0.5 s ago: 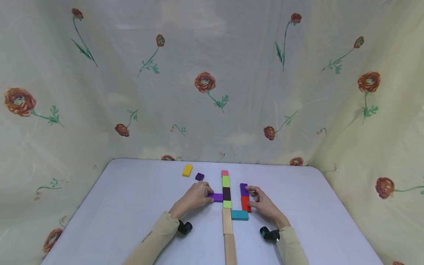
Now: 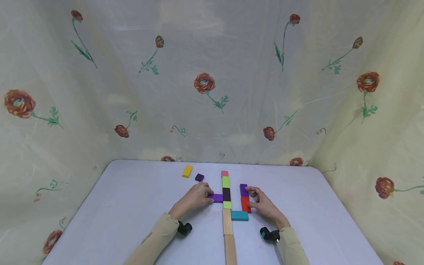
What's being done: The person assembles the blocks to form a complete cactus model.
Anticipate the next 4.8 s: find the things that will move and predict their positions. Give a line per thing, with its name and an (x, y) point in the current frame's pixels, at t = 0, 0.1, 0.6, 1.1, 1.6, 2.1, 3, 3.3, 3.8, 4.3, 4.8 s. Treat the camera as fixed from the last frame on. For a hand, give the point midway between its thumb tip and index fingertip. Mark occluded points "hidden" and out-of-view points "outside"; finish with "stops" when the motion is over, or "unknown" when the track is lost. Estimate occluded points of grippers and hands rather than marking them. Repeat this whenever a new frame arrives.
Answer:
yellow rectangular block: (187, 172) (187, 172) (187, 172) (187, 172) (188, 171) (187, 174) (197, 188) (201, 187) (206, 186) stops
left hand: (218, 193) (219, 193) (203, 163) (196, 163) (192, 166) (192, 170) (202, 183) (206, 182) (210, 181) (212, 183) (213, 184)

